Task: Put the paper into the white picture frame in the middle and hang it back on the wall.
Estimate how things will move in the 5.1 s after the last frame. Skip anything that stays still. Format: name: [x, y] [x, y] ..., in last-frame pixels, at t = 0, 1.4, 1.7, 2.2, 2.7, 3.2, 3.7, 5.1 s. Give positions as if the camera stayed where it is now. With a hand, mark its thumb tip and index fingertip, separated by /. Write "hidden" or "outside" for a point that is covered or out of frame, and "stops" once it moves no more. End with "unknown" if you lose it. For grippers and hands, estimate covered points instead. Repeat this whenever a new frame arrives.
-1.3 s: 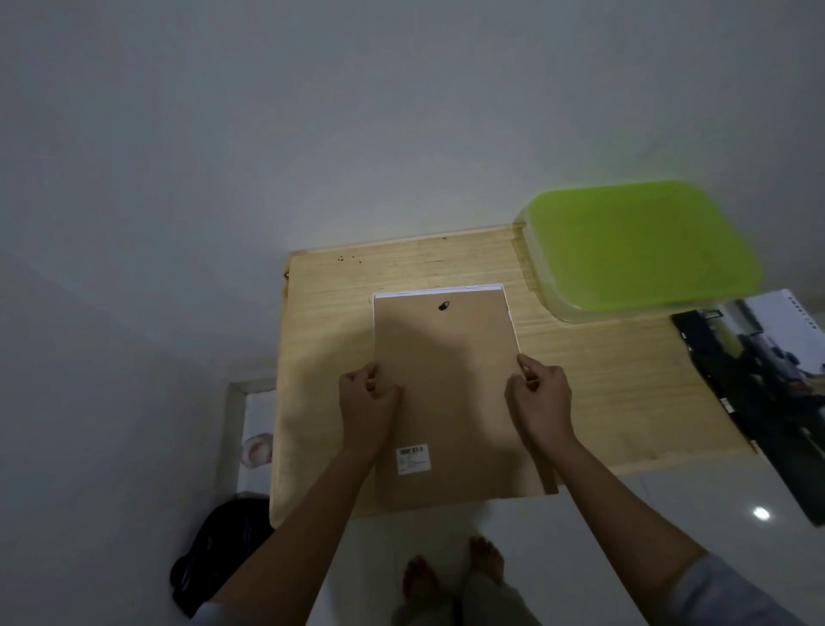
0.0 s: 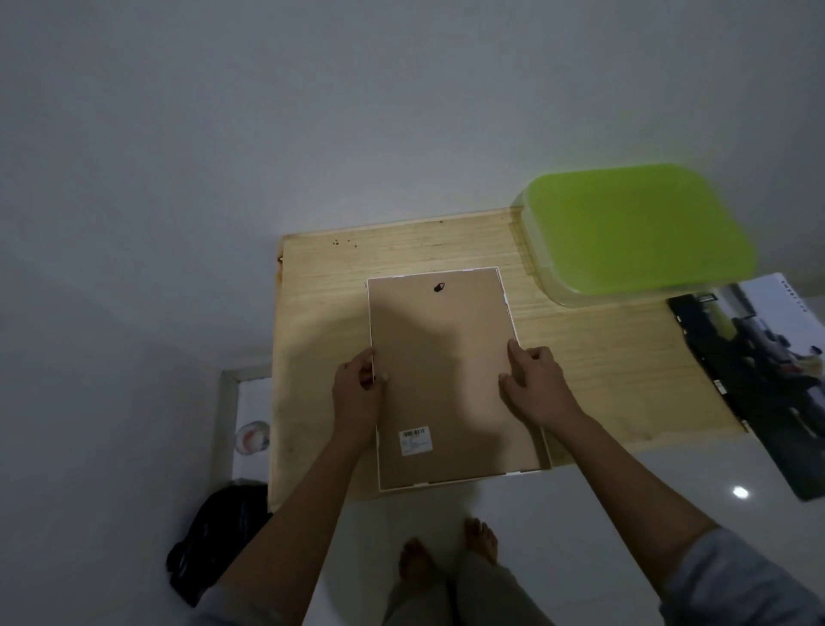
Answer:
left hand: [379, 374]/[369, 346] [431, 326]/[401, 295] [429, 332]/[402, 305] [397, 315]/[374, 288] [425, 333]/[401, 306] [433, 341]/[405, 317] [430, 393]/[406, 360] [418, 435]/[376, 389]
right hand: [502, 374]/[512, 340] [472, 328]/[475, 303] [469, 330]/[471, 309] [487, 325]/[490, 295] [457, 333]/[470, 304] [462, 339]/[469, 320] [461, 382]/[476, 349] [529, 382]/[522, 365]

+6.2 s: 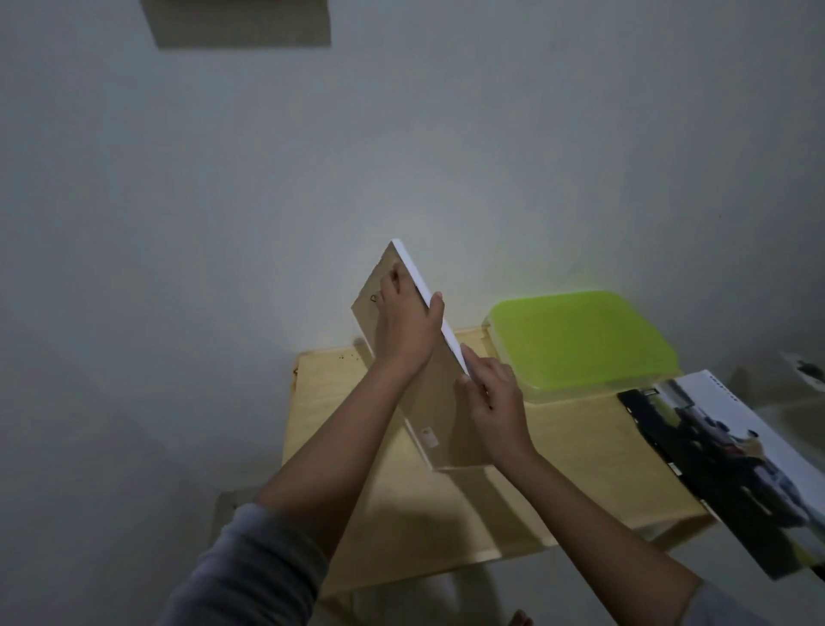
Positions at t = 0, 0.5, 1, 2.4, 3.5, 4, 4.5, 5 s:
white picture frame: [423, 358] [384, 347] [353, 387] [540, 4] outside outside outside outside
left hand: [435, 288]/[398, 263] [370, 312]/[325, 281] [289, 328]/[274, 316] outside outside outside outside [417, 14]/outside
right hand: [463, 374]/[460, 343] [420, 389]/[410, 356] [346, 447]/[341, 410] outside outside outside outside outside

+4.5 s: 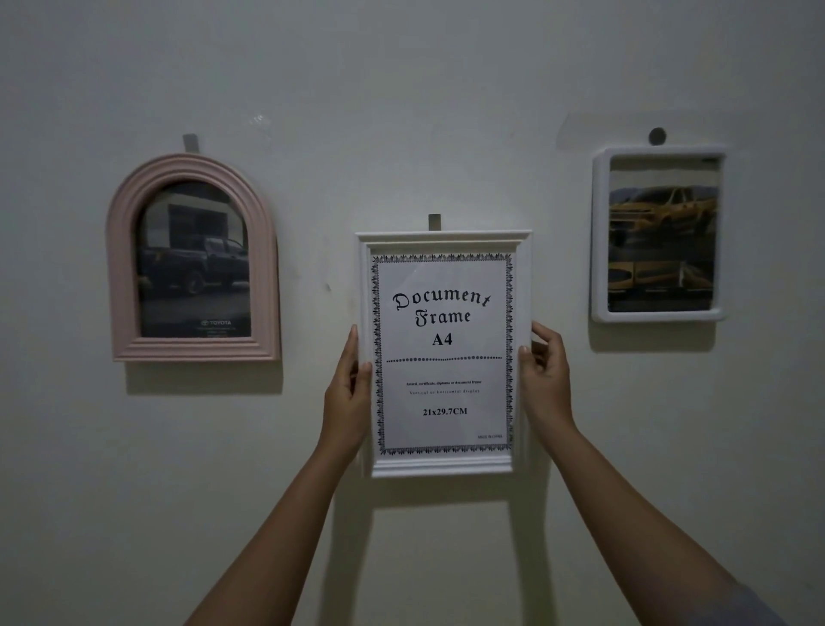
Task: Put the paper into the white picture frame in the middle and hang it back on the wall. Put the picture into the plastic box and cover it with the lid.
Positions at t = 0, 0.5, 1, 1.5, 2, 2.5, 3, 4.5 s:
white picture frame: [443, 352] [440, 349] [446, 344] [455, 343] [459, 344] [454, 351] stops
left hand: [369, 362]/[354, 326] [367, 381]/[358, 356] [370, 410]/[358, 384] [380, 417]/[369, 384] [381, 417]/[371, 383] [381, 415]/[371, 385] outside outside
right hand: [524, 343]/[524, 322] [518, 355]/[521, 337] [523, 378]/[528, 359] [535, 388]/[539, 367] [538, 391]/[543, 370] [575, 408]/[570, 384] outside outside

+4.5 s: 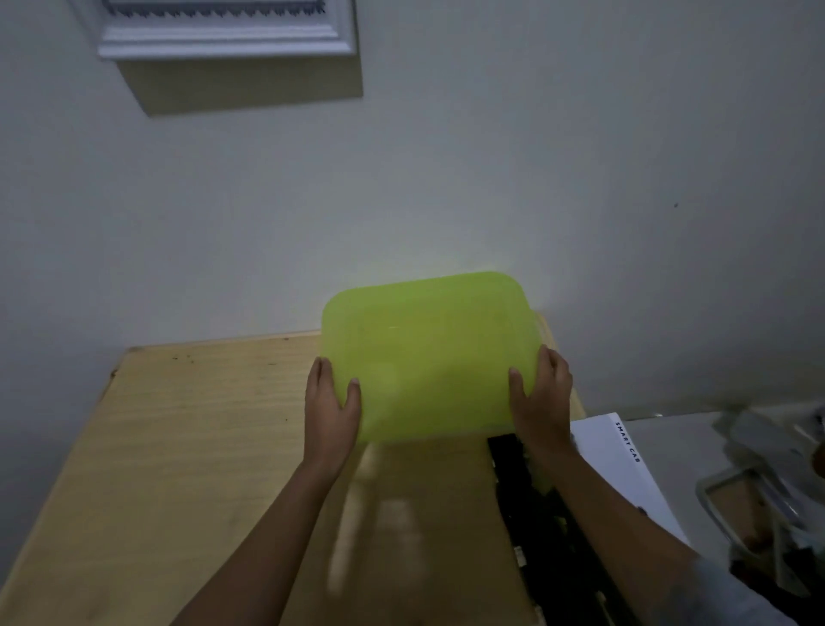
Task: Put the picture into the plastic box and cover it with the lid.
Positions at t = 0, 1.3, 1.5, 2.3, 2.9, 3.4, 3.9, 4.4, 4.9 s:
green plastic lid: [432, 358] [106, 519] [118, 514] [168, 494] stops
large picture of a man and pickup truck: [586, 523] [586, 523] [586, 523] [591, 552] [582, 565] [601, 569] [444, 405] [449, 372] [454, 352]
left hand: [351, 381]/[323, 359] [52, 564]/[26, 550] [58, 554]/[36, 534] [558, 551]/[546, 498] [534, 498]/[527, 458] [546, 438]/[551, 407] [349, 339]/[345, 316] [368, 355]/[363, 332] [395, 368]/[389, 342]
right hand: [514, 369]/[539, 355] [227, 514]/[260, 474] [242, 515]/[268, 478] [668, 571]/[673, 558] [687, 560]/[670, 535] [705, 550]/[688, 525] [569, 388]/[574, 384] [524, 321]/[519, 309] [511, 338]/[507, 317]

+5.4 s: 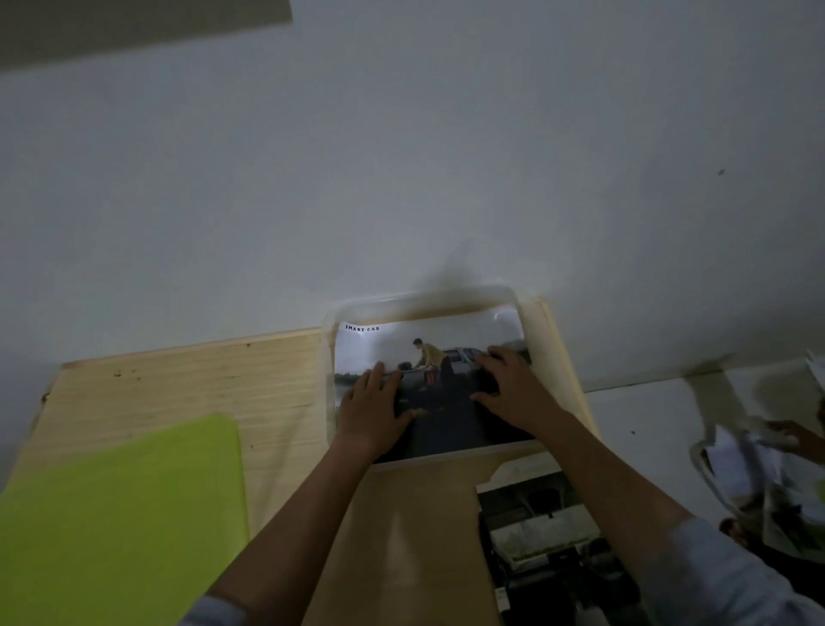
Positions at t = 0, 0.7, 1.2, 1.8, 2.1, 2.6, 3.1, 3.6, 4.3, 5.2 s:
green plastic lid: [122, 529] [122, 529] [122, 529] [122, 529] [122, 529] [122, 529] [122, 529] [122, 529] [122, 529] [125, 556]
small stack of car interior pictures: [557, 542] [537, 523] [563, 539] [570, 449] [503, 368] [430, 362] [440, 368] [449, 374] [437, 382] [437, 382]
left hand: [415, 405]/[397, 365] [517, 582]/[495, 531] [552, 620]/[528, 578] [505, 404]/[501, 378] [399, 332]/[422, 344] [366, 395]/[352, 370] [381, 407]/[363, 379] [435, 403]/[412, 356] [337, 381]/[316, 348] outside
right hand: [471, 391]/[477, 350] [636, 532]/[636, 498] [685, 589]/[674, 555] [718, 524]/[696, 502] [628, 423]/[593, 402] [493, 407]/[470, 397] [479, 423]/[469, 403] [467, 400]/[463, 342] [392, 378]/[395, 345] [198, 563]/[233, 507]

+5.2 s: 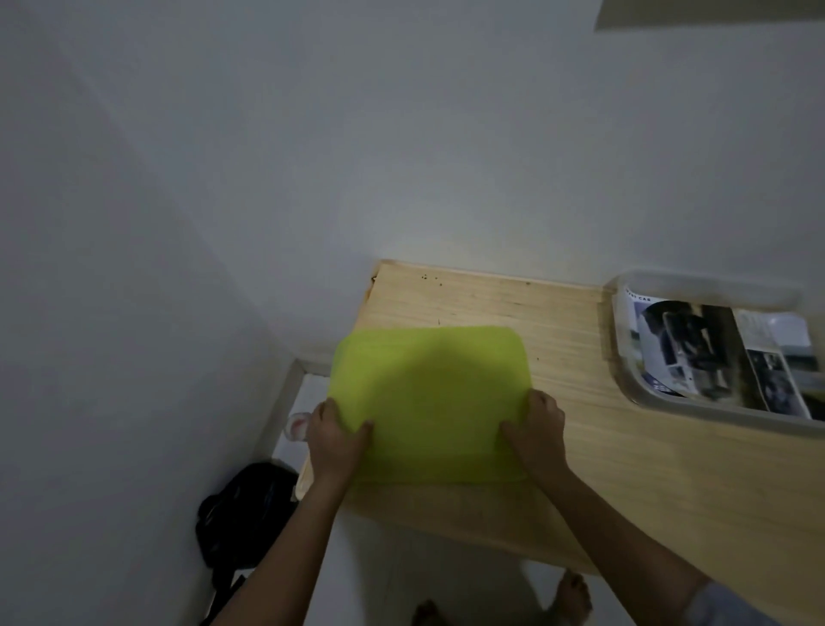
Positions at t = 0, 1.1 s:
green plastic lid: [432, 404] [741, 347]
left hand: [372, 422]/[331, 407] [685, 354]/[631, 325]
right hand: [505, 423]/[528, 395] outside

